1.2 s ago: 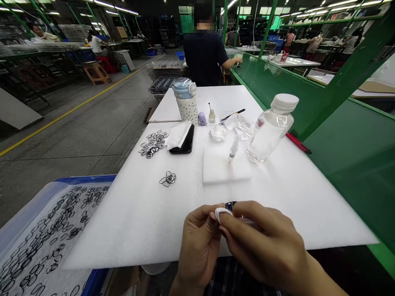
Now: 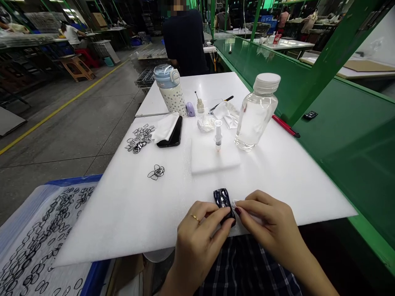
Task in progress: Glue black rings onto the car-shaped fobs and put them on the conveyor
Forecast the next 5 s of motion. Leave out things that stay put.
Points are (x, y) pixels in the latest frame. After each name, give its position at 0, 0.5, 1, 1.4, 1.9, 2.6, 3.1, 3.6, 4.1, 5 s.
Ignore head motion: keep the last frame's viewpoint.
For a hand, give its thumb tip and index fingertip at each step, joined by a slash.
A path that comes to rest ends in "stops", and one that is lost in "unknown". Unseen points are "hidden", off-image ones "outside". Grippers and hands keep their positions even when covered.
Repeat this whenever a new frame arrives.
white wiping cloth: (237, 204) (242, 210) (245, 210) (245, 210) (236, 213) (285, 187) stops
black car-shaped fob: (224, 206) (225, 207) (224, 206) (224, 207) (224, 207) (223, 207) (221, 204) (325, 217) outside hidden
black car-shaped fob: (310, 115) (310, 115) (310, 115) (310, 115) (310, 115) (310, 115) (310, 115) (310, 115) (310, 115) (348, 145)
left hand: (228, 220)/(233, 208) (223, 213)/(223, 198) (220, 213)/(224, 197) (220, 217)/(223, 196) (224, 221)/(229, 189) (223, 218)/(225, 190) (225, 199)/(209, 173) (218, 198)/(216, 187) stops
right hand: (242, 211)/(231, 207) (238, 210)/(233, 209) (235, 208)/(232, 211) (233, 209)/(234, 210) (239, 221)/(229, 212) (240, 220)/(229, 212) (235, 208)/(229, 182) (352, 173)/(359, 169) (246, 143)/(237, 119) (344, 144)/(355, 141)

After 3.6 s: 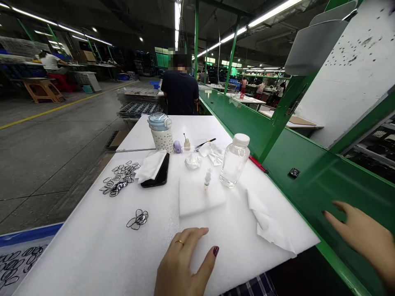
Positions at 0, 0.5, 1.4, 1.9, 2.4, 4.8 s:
black car-shaped fob: (302, 250) (373, 249) hidden hidden hidden hidden
black car-shaped fob: (294, 173) (294, 173) (304, 179) (209, 266) (213, 272) (220, 257)
clear glue syringe: (207, 178) (207, 178) (207, 178) (207, 178) (210, 183) (246, 201)
left hand: (211, 245)/(208, 231) (209, 244)/(207, 234) (209, 246)/(207, 234) (202, 274)/(202, 235) outside/(215, 246) (218, 278)/(218, 242)
right hand: (312, 204)/(315, 200) (232, 182)/(222, 160) (302, 178)/(308, 175) (223, 267)/(205, 254) (203, 184)/(206, 192) (261, 173)/(238, 205)

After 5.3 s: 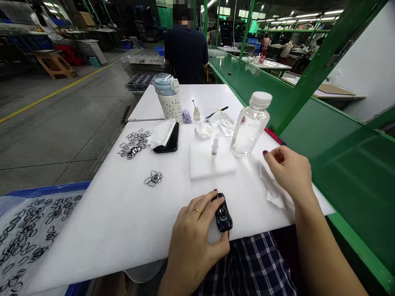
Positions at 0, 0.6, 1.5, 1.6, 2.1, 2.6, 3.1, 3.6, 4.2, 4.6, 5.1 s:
white wiping cloth: (273, 187) (262, 222) (322, 206) (302, 208) (277, 207) (272, 203) (220, 221) (244, 205) (238, 210) (239, 210) (243, 206)
small black ring: hidden hidden (154, 180) (152, 180) (153, 192) (219, 220) (217, 218) (215, 217) hidden hidden hidden
left hand: (217, 226)/(225, 198) (247, 208)/(251, 222) (149, 182)/(154, 178) (149, 183)/(153, 181) (151, 193)/(153, 193) (210, 215)/(211, 210) (216, 218)/(216, 213) (218, 220)/(216, 213) (217, 219)/(220, 203) (216, 218)/(222, 202) (223, 226)/(228, 195)
right hand: (264, 154)/(268, 160) (284, 204)/(286, 211) (342, 175)/(331, 199) (319, 177)/(315, 202) (263, 194)/(269, 204) (258, 198)/(261, 204) (231, 229)/(222, 226) (248, 211)/(243, 207) (233, 212)/(229, 211) (233, 211)/(230, 212) (241, 209)/(237, 212)

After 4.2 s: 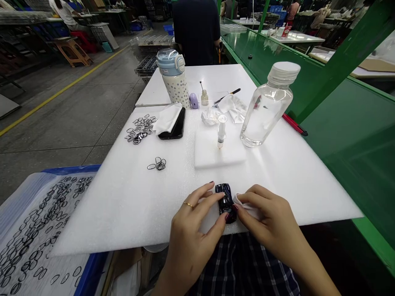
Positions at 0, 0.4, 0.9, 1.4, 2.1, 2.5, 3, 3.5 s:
white wiping cloth: (244, 204) (244, 204) (249, 201) (246, 203) (245, 215) (237, 195) (282, 178) (282, 178)
left hand: (220, 210)/(224, 195) (219, 209)/(226, 194) (225, 218)/(234, 187) (220, 205)/(230, 188) (226, 215)/(234, 187) stops
right hand: (238, 206)/(234, 204) (237, 204)/(235, 205) (246, 203)/(242, 206) (239, 204)/(236, 202) (245, 222)/(237, 213) (246, 198)/(240, 190) (248, 213)/(238, 204) (247, 215)/(239, 213)

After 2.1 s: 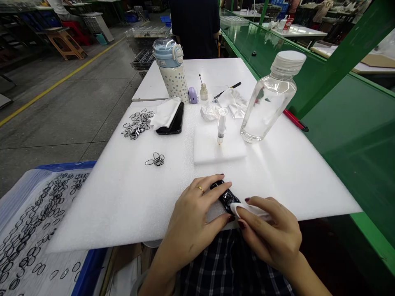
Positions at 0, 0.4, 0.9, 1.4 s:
white wiping cloth: (246, 210) (238, 190) (284, 173) (284, 173)
right hand: (246, 218)/(237, 208) (247, 194)/(240, 186) (248, 209)/(238, 200) (247, 210)/(239, 209)

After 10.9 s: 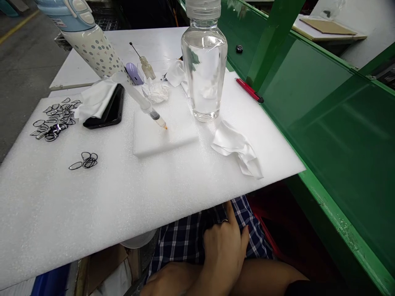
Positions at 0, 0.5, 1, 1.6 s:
left hand: (241, 229)/(226, 198) (244, 240)/(229, 205) (247, 245)/(232, 208) (243, 251)/(232, 211)

